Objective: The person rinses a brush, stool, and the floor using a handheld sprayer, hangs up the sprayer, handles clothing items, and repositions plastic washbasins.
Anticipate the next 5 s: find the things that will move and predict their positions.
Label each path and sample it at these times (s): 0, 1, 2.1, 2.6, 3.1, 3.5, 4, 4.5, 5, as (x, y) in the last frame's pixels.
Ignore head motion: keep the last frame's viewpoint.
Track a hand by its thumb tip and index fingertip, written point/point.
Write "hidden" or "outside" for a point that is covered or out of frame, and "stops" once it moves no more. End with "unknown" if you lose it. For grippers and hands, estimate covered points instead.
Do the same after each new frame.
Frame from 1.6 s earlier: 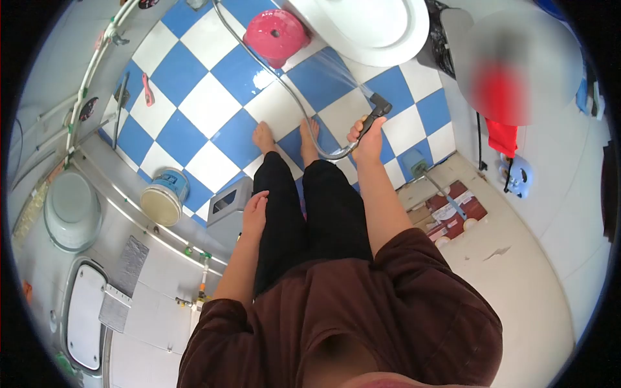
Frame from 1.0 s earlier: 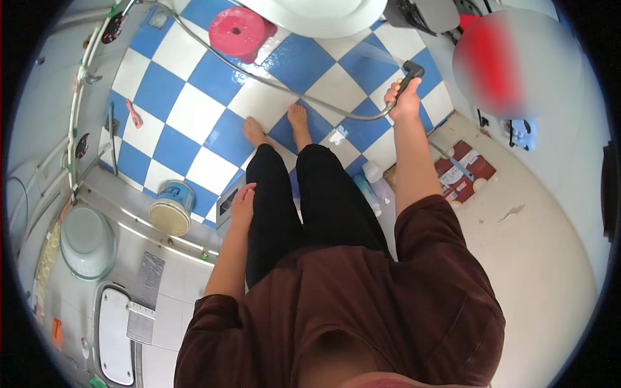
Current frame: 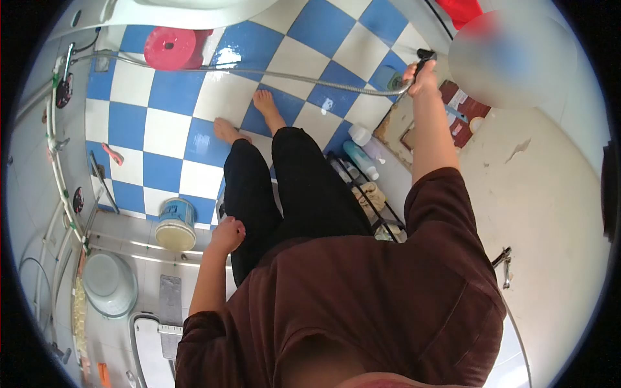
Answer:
black handheld sprayer with hose: (424, 59) (429, 95) (342, 72) (241, 71) (262, 104) (315, 164) (351, 196) (348, 198) (334, 207)
left hand: (242, 232)/(241, 232) (249, 253)/(248, 250) (237, 254)/(236, 250) (265, 239)/(264, 237) (348, 198)/(346, 195) (391, 179)/(390, 177) (419, 178)/(418, 174) (425, 175)/(425, 172) (424, 170)/(422, 167)
right hand: (434, 60)/(414, 64) (437, 97)/(420, 99) (356, 78)/(334, 85) (253, 81)/(266, 79) (271, 103)/(278, 83) (319, 163)/(315, 146) (356, 195)/(347, 183) (353, 197)/(346, 186) (340, 206)/(332, 196)

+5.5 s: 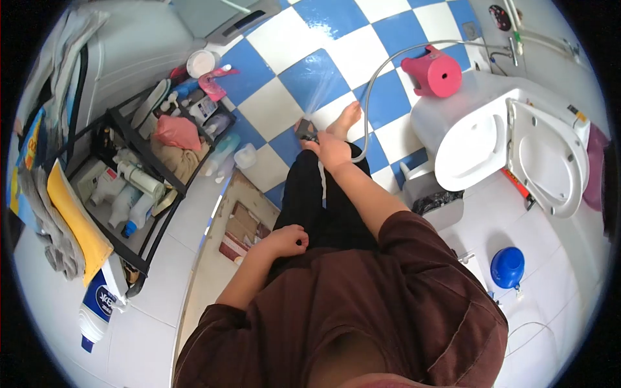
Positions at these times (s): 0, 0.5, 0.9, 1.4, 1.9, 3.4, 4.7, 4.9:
black handheld sprayer with hose: (308, 132) (345, 137) (398, 121) (371, 87) (347, 38) (266, 32) (298, 3) outside
gray plastic stool: (225, 17) (225, 17) (225, 17) (225, 17) (225, 17) (223, 0) (233, 16) (242, 22)
left hand: (302, 250)/(302, 247) (304, 247)/(304, 244) (310, 242)/(310, 239) (327, 227)/(326, 223) (357, 205)/(356, 202) (212, 18)/(227, 19) (218, 43)/(237, 39) (223, 50)/(242, 46)
right hand: (309, 145)/(320, 139) (347, 147)/(357, 146) (397, 131)/(404, 136) (374, 100)/(382, 100) (357, 51)/(364, 50) (274, 33)/(280, 26) (304, 3)/(313, 1) outside

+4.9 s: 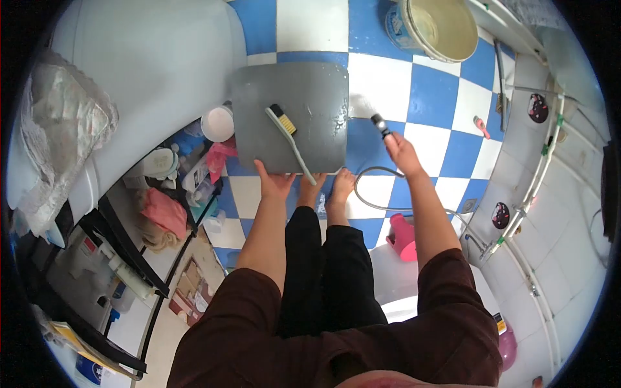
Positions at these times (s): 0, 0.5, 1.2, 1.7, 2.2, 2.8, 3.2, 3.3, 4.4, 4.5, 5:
black handheld sprayer with hose: (381, 126) (263, 67) (288, 59) (306, 16) (346, 60) (324, 152) (257, 233) (247, 234) (274, 285) (289, 292) (307, 284)
gray plastic stool: (290, 118) (291, 123) (284, 107) (282, 78) (280, 22) stops
left hand: (254, 161)/(274, 154) (257, 166)/(279, 157) (254, 149)/(277, 141) (250, 119)/(272, 112) (251, 58)/(271, 56) (238, 224)/(256, 220) (214, 270)/(228, 265) (213, 280)/(225, 274) (195, 312)/(202, 308) (195, 311)/(202, 307) (203, 319)/(203, 313)
right hand: (383, 138)/(386, 146) (268, 82)/(289, 80) (289, 68)/(309, 78) (307, 29)/(325, 40) (343, 76)/(356, 85) (324, 173)/(340, 173) (259, 249)/(277, 246) (248, 251)/(266, 247) (269, 295)/(281, 290) (283, 300)/(292, 299) (302, 291)/(309, 289)

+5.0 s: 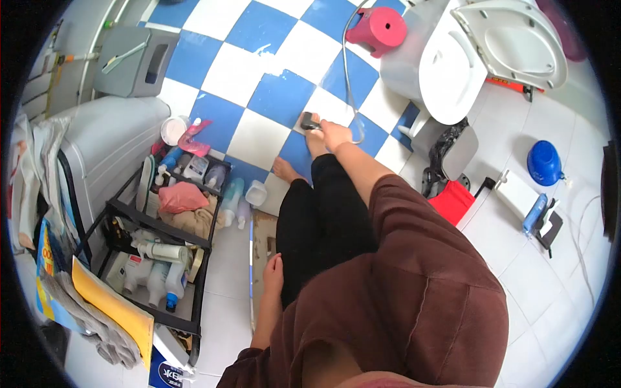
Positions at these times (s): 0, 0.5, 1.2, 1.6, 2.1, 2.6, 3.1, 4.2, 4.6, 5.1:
black handheld sprayer with hose: (310, 122) (260, 71) (254, 19) (186, 2) outside outside (345, 12) outside outside outside
left hand: (279, 259)/(280, 255) (276, 232)/(277, 228) (261, 132)/(262, 128) (207, 83)/(211, 81) (191, 58)/(197, 58) (231, 48)/(235, 50) (280, 32)/(282, 36) (378, 2)/(374, 3) outside unknown
right hand: (312, 131)/(324, 128) (265, 82)/(278, 79) (261, 33)/(273, 32) (195, 14)/(209, 11) outside outside (339, 25)/(347, 34) outside/(405, 1) outside outside

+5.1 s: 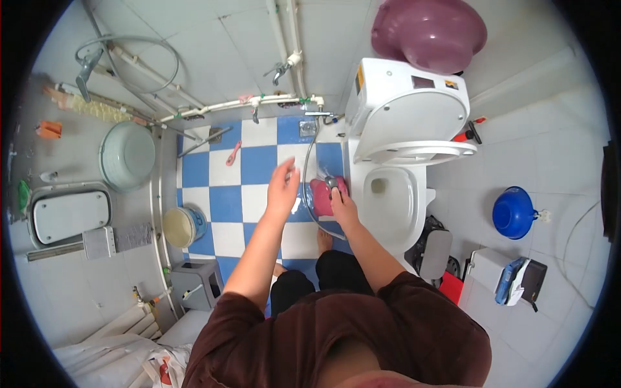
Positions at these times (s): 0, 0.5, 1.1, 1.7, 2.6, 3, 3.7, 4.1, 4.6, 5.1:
black handheld sprayer with hose: (331, 184) (328, 174) (324, 151) (378, 23) hidden hidden hidden hidden hidden hidden
left hand: (296, 172)/(292, 159) (262, 265)/(259, 258) (231, 260)/(230, 253) (216, 256)/(215, 250) (211, 262)/(210, 258) (220, 267)/(219, 262) (251, 322)/(249, 320) (217, 343)/(211, 340) outside (160, 387)/(159, 387)
right hand: (334, 191)/(333, 201) (329, 180)/(326, 195) (322, 165)/(318, 172) (356, 38)/(361, 36) unknown

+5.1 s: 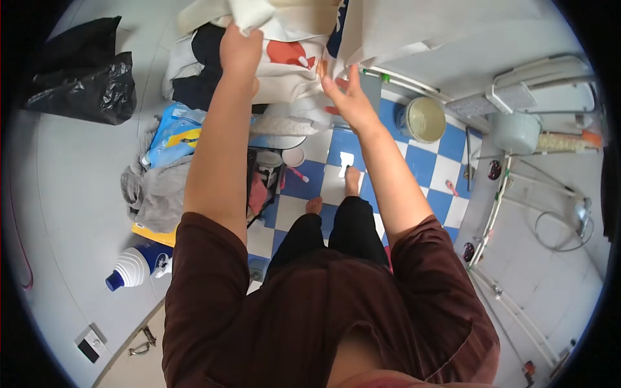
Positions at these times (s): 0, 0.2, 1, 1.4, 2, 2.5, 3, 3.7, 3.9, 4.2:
long-handled scrub brush: (355, 105) (355, 105) (355, 105) hidden hidden hidden (361, 125) (462, 229) (484, 228) (499, 220)
white printed curtain cloth: (291, 48) (341, 9) (439, 80) (395, 66) (379, 71) (359, 67) (375, 80) (370, 52) stops
left hand: (257, 30)/(249, 23) (323, 27)/(316, 15) (433, 120)/(417, 90) (375, 94)/(361, 86) (346, 73)/(340, 68) (335, 72)/(340, 72) (336, 85)/(344, 87) (350, 170)/(350, 175) (390, 175)/(387, 179) (443, 198)/(437, 200)
right hand: (325, 79)/(355, 64) (361, 34)/(324, 30) (451, 88)/(457, 86) (383, 76)/(379, 72) (353, 118)/(354, 114) (358, 113)/(362, 108) (366, 142)/(370, 142) (456, 239)/(453, 238) (472, 237)/(469, 236) (490, 227)/(486, 226)

